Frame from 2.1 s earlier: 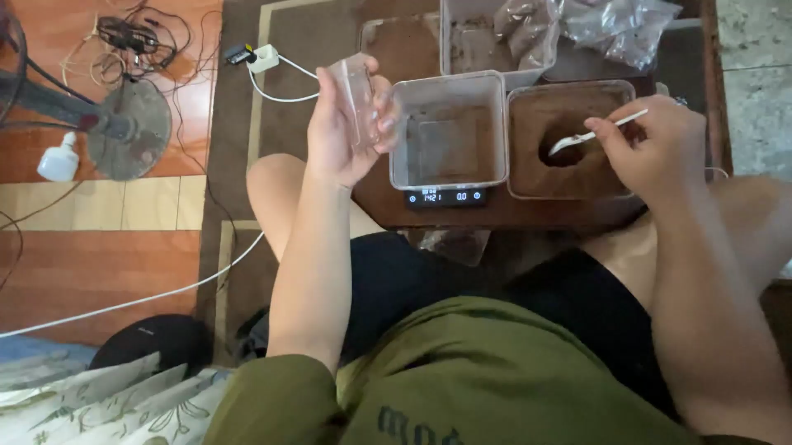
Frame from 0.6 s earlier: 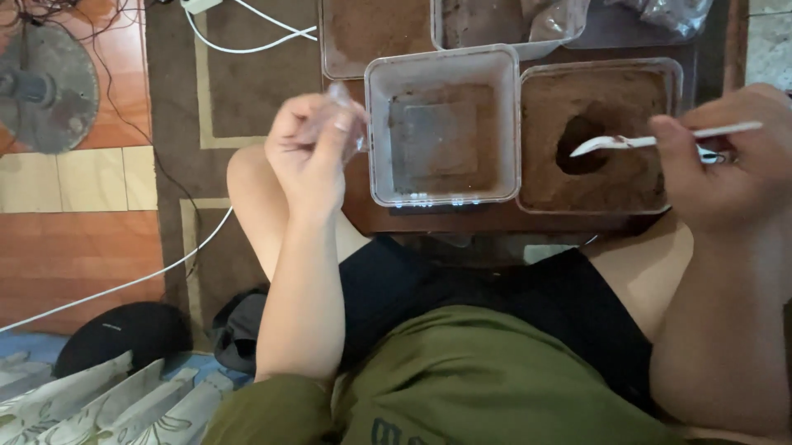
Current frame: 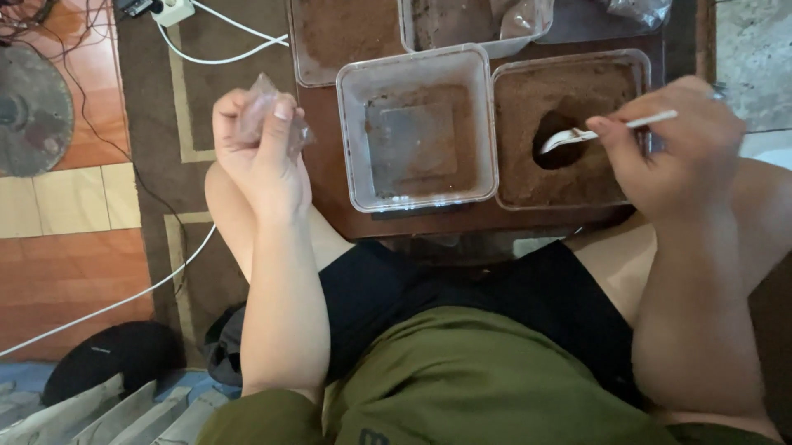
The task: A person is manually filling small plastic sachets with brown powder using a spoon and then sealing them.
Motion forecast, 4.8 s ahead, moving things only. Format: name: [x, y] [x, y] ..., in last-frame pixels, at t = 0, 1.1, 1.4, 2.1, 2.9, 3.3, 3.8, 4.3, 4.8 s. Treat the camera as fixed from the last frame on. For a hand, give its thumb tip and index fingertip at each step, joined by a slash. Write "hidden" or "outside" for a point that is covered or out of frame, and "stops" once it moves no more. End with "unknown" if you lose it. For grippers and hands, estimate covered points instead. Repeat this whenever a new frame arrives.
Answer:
small clear plastic sachet: [266, 114] [268, 111] [264, 114] [272, 119] [260, 116] [274, 107] [273, 102] [287, 108] [463, 128]
white plastic spoon: [606, 129] [600, 126] [606, 125] [589, 132] [596, 127] [602, 132] [617, 117] [611, 114] [707, 93]
left hand: [285, 105]/[255, 105] [266, 99]/[252, 82] [265, 99]/[256, 83] [221, 116]/[262, 73] [215, 107]/[257, 73] [246, 96]/[249, 64] [277, 104]/[248, 65] [303, 111]/[264, 78] [478, 146]/[471, 88]
right hand: [589, 111]/[613, 126] [579, 118]/[602, 127] [584, 112]/[607, 126] [572, 120]/[586, 128] [575, 128]/[585, 130] [575, 128]/[583, 130] [600, 105]/[620, 107] [603, 103]/[616, 103] [750, 61]/[766, 68]

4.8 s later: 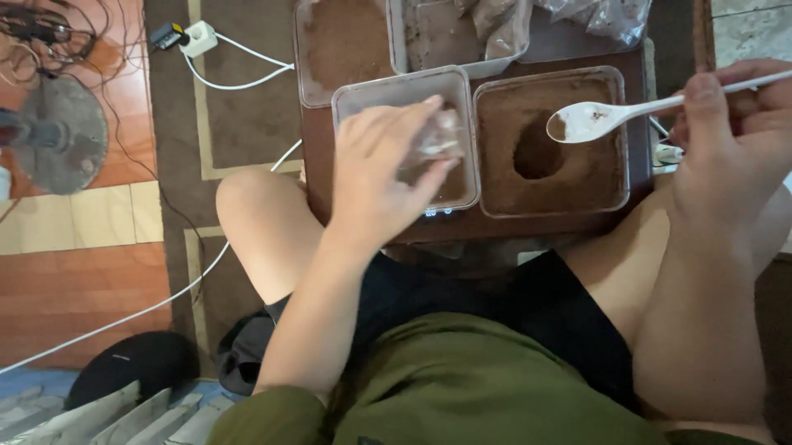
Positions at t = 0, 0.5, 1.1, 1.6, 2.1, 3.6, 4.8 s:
small clear plastic sachet: [436, 138] [545, 143] [428, 105] [435, 140] [484, 152] [469, 154] [454, 143]
white plastic spoon: [668, 103] [624, 168] [587, 131] [660, 105] [615, 132] [620, 124] [658, 112]
left hand: [452, 155]/[437, 103] [547, 160]/[560, 106] [433, 126]/[427, 71] [460, 171]/[438, 101] [506, 176]/[488, 121] [491, 177]/[467, 126] [473, 166]/[450, 114]
right hand: [705, 72]/[719, 78] [594, 165]/[612, 169] [590, 129]/[589, 122] [701, 90]/[702, 82] [649, 118]/[650, 112] [660, 108]/[652, 113] [700, 96]/[696, 98]

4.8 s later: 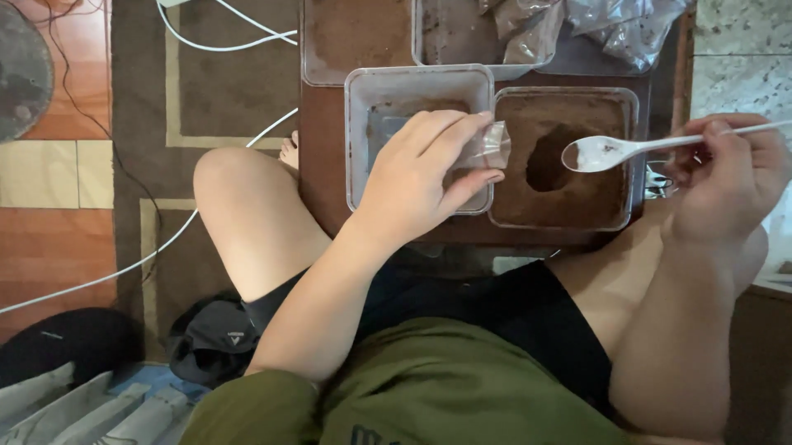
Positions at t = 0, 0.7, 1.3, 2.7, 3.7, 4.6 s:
small clear plastic sachet: [484, 147] [506, 160] [481, 149] stops
white plastic spoon: [671, 141] [649, 176] [598, 156] [587, 159] [607, 157] [585, 155]
left hand: [498, 173]/[486, 116] [518, 189]/[509, 129] [498, 176]/[484, 115] stops
right hand: [713, 131]/[709, 133] [711, 199]/[691, 198] [593, 153]/[582, 154] [589, 153]/[572, 159] [617, 142]/[598, 153] [587, 147]/[572, 156]

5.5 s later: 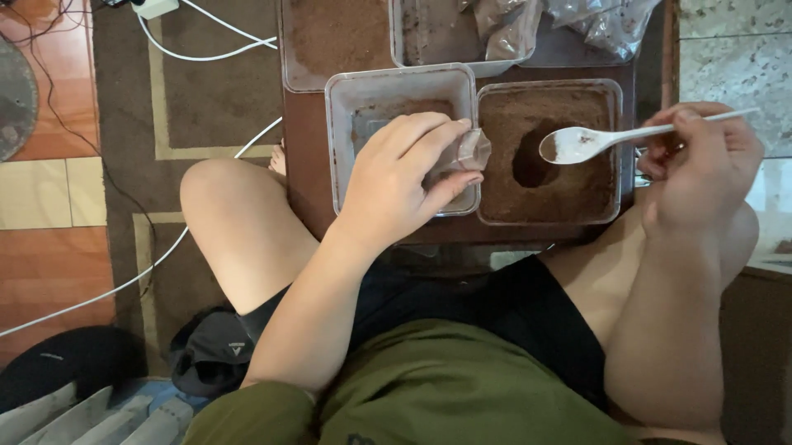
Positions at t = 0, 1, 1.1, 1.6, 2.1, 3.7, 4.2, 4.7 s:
small clear plastic sachet: [462, 153] [467, 164] [466, 162] [443, 155] [462, 156] [449, 146] [453, 148] [455, 156]
white plastic spoon: [643, 131] [617, 182] [648, 156] [613, 135] [629, 136] hidden hidden [646, 112]
left hand: [479, 172]/[463, 124] [488, 188]/[478, 135] [484, 190]/[475, 132] [469, 189]/[453, 113] [481, 183]/[464, 128] [467, 168]/[442, 110] [471, 171]/[444, 117] [477, 183]/[452, 124]
right hand: [681, 117]/[671, 129] [658, 184]/[646, 191] [712, 167]/[683, 170] [633, 124]/[609, 130] [677, 127]/[660, 138] unknown

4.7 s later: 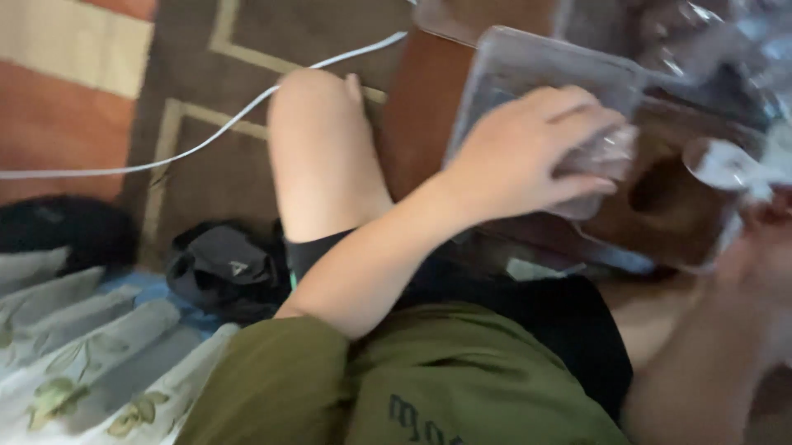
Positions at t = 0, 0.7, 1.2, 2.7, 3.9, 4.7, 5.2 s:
small clear plastic sachet: [600, 153] [607, 172] [600, 157] [592, 159] [592, 127] [585, 130] [588, 132]
white plastic spoon: [755, 174] [694, 222] [740, 195] [791, 207] hidden [756, 193] [763, 195]
left hand: [611, 189]/[617, 119] [617, 195]/[630, 143] [606, 183]/[614, 125] [593, 180]/[605, 129] [602, 152]/[603, 96] [598, 149]/[608, 99] [600, 153]/[611, 100]
right hand: [791, 200]/[786, 195] [687, 249]/[681, 247] [740, 207]/[785, 200] outside unknown

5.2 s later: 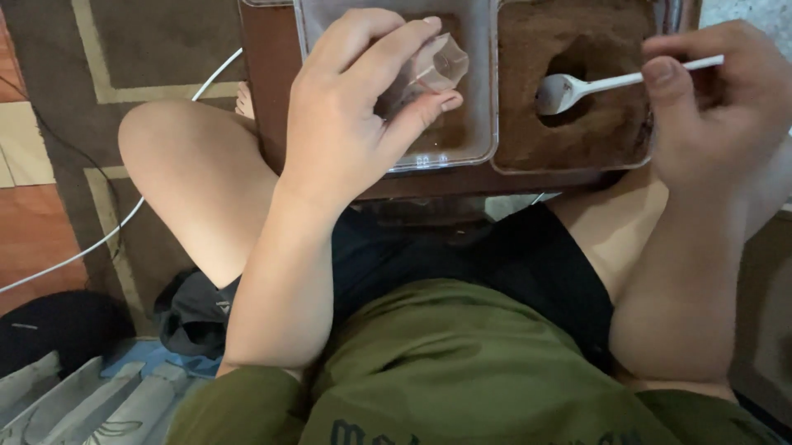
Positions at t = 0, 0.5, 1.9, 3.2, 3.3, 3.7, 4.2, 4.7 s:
small clear plastic sachet: [427, 72] [424, 76] [401, 62] [445, 103] [431, 95] [423, 88] [426, 97] [439, 96]
white plastic spoon: [629, 79] [651, 66] [620, 60] [543, 166] [690, 108] [639, 85] [685, 60] [667, 111]
left hand: [455, 89]/[430, 26] [452, 91]/[424, 29] [428, 83]/[388, 17] [460, 123]/[451, 62] [451, 118]/[433, 52] [448, 120]/[426, 52] [448, 123]/[433, 56] [455, 122]/[450, 59]
right hand: [659, 52]/[657, 50] [727, 33]/[705, 51] [675, 102]/[642, 107] [668, 167]/[616, 148] outside/[736, 90] [693, 37]/[663, 52] outside/[753, 37] outside/[738, 74]

